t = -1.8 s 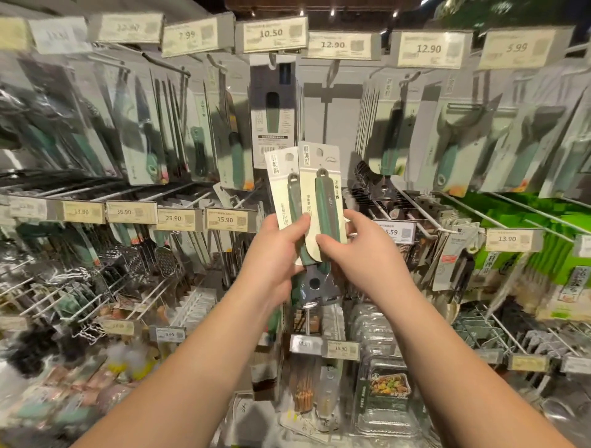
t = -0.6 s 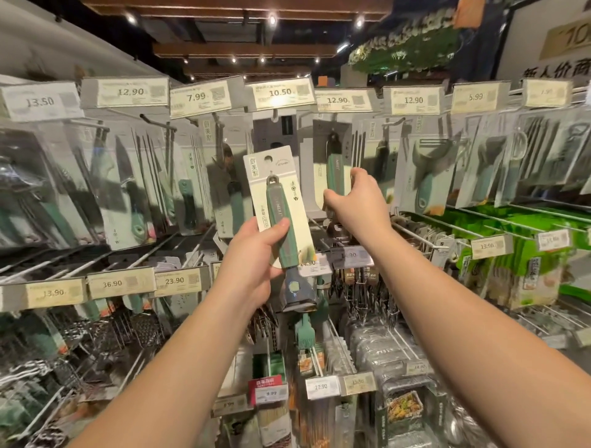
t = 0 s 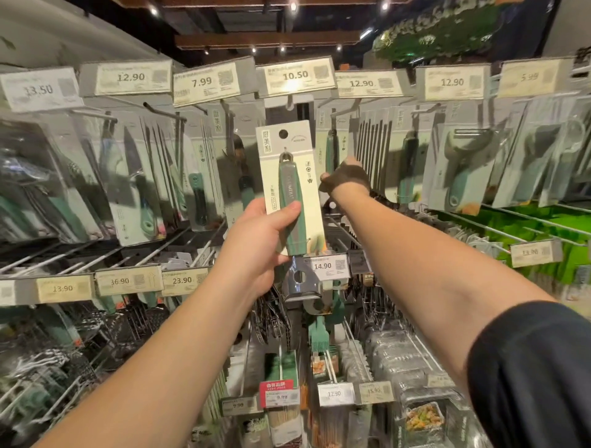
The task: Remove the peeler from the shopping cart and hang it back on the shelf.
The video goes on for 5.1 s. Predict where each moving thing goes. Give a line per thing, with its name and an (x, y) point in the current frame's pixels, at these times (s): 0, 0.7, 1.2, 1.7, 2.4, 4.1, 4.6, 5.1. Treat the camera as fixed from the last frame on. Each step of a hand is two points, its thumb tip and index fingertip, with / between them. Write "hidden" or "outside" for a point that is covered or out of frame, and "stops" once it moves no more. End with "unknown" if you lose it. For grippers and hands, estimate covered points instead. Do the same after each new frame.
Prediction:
green-handled carded peeler: (292, 211) (298, 196) (302, 199) (351, 181) (360, 166) (329, 151) (328, 150) (353, 157)
left hand: (300, 205)/(296, 192) (303, 195)/(299, 184) (305, 200)/(303, 187) (355, 184)/(347, 171) (353, 168)/(347, 161) (295, 148)/(307, 153) unknown
right hand: (325, 176)/(339, 171) (327, 169)/(336, 161) (336, 175)/(336, 172) (343, 214)/(371, 176) (350, 190)/(376, 157) (328, 170)/(338, 154) (328, 175)/(341, 163) (361, 221)/(360, 210)

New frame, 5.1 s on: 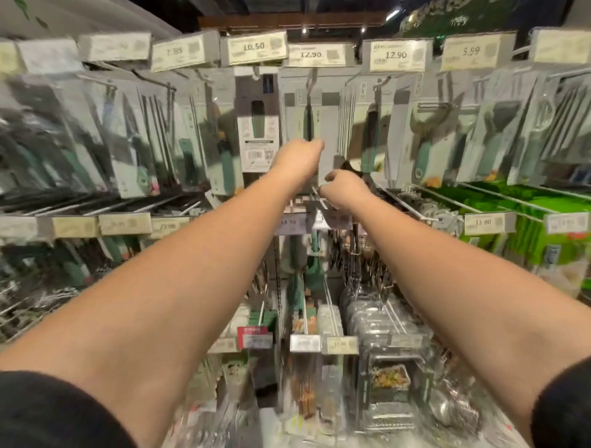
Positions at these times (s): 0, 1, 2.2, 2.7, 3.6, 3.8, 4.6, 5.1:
green-handled carded peeler: hidden hidden outside outside outside outside (310, 314) (387, 239)
green-handled carded peeler: hidden hidden outside outside outside outside (286, 333) (349, 266)
green-handled carded peeler: hidden hidden hidden hidden hidden outside (263, 303) (325, 233)
left hand: (317, 142)/(319, 159) outside outside outside outside outside (300, 310)/(308, 313) (362, 247)/(359, 251)
right hand: (324, 188)/(327, 179) outside outside outside outside outside (295, 304)/(297, 312) (377, 236)/(377, 237)

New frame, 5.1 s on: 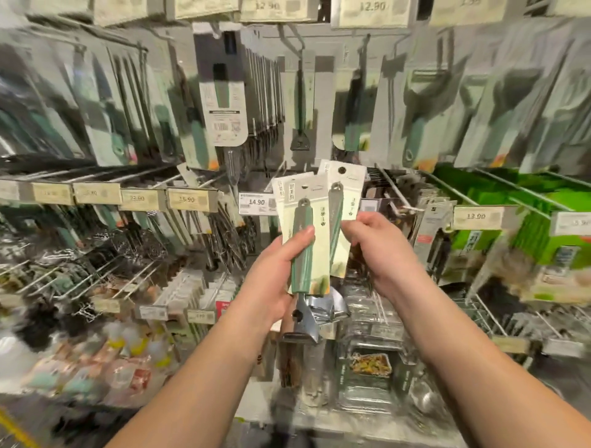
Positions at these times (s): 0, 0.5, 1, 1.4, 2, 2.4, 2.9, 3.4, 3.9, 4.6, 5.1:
green-handled carded peeler: (338, 226) (328, 194) (343, 173) (367, 130) (359, 120) (355, 117) (352, 107) stops
green-handled carded peeler: (304, 251) (280, 214) (254, 179) (263, 165) (270, 166) (270, 164) (273, 168) (273, 179) (279, 168) (285, 106) (290, 105)
green-handled carded peeler: (282, 214) (254, 178) (217, 132) (227, 120) (234, 115) (233, 113) (236, 111) (242, 131) (244, 152) (223, 142) (212, 142)
left hand: (317, 233)/(321, 236) (294, 197)/(290, 194) (262, 157)/(261, 157) (271, 139)/(270, 143) (280, 143)/(283, 143) (279, 141)/(282, 140) (283, 146)/(286, 145) (280, 153)/(284, 153) (265, 151)/(273, 148) (221, 130)/(229, 122) (209, 125)/(221, 120)
right hand: (340, 222)/(341, 223) (323, 186)/(316, 177) (349, 151)/(343, 147) (363, 107)/(367, 106) (360, 92)/(385, 86) (352, 94)/(381, 97) (364, 129)/(383, 119) (263, 199)/(295, 157) (266, 180)/(282, 161) (278, 112)/(297, 110) (278, 110)/(305, 102)

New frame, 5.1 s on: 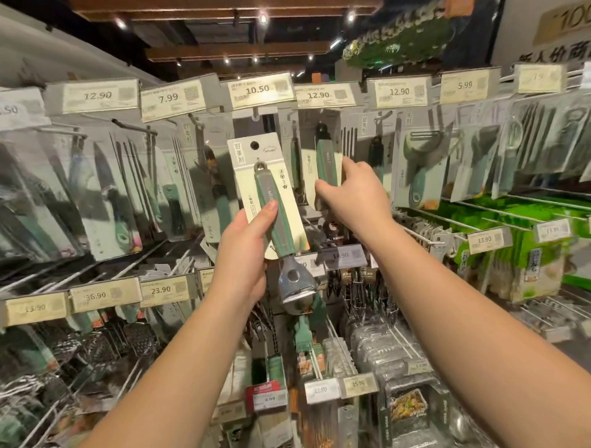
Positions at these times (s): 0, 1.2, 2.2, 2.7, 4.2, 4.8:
green-handled carded peeler: (326, 171) (298, 157) hidden hidden hidden hidden
green-handled carded peeler: (274, 217) (271, 196) (283, 208) (323, 187) (303, 156) (298, 155)
left hand: (275, 202)/(277, 194) (273, 186)/(273, 181) (287, 198)/(288, 188) (329, 179)/(327, 175) unknown
right hand: (320, 177)/(336, 167) (299, 170)/(309, 166) (307, 185)/(307, 183) (327, 213)/(344, 181) (314, 185)/(321, 170) unknown

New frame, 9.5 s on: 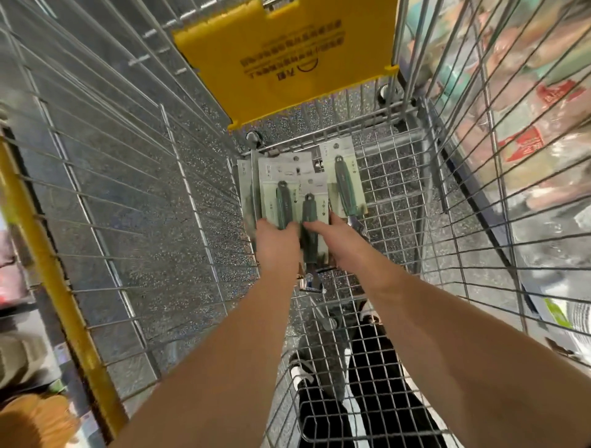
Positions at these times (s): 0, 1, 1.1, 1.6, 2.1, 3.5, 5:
green-handled carded peeler: (310, 229) outside outside hidden hidden hidden hidden
bunch of green-handled carded peelers: (284, 212) outside outside hidden hidden hidden hidden
left hand: (291, 225)/(272, 221) outside outside unknown
right hand: (300, 224)/(315, 214) outside outside unknown

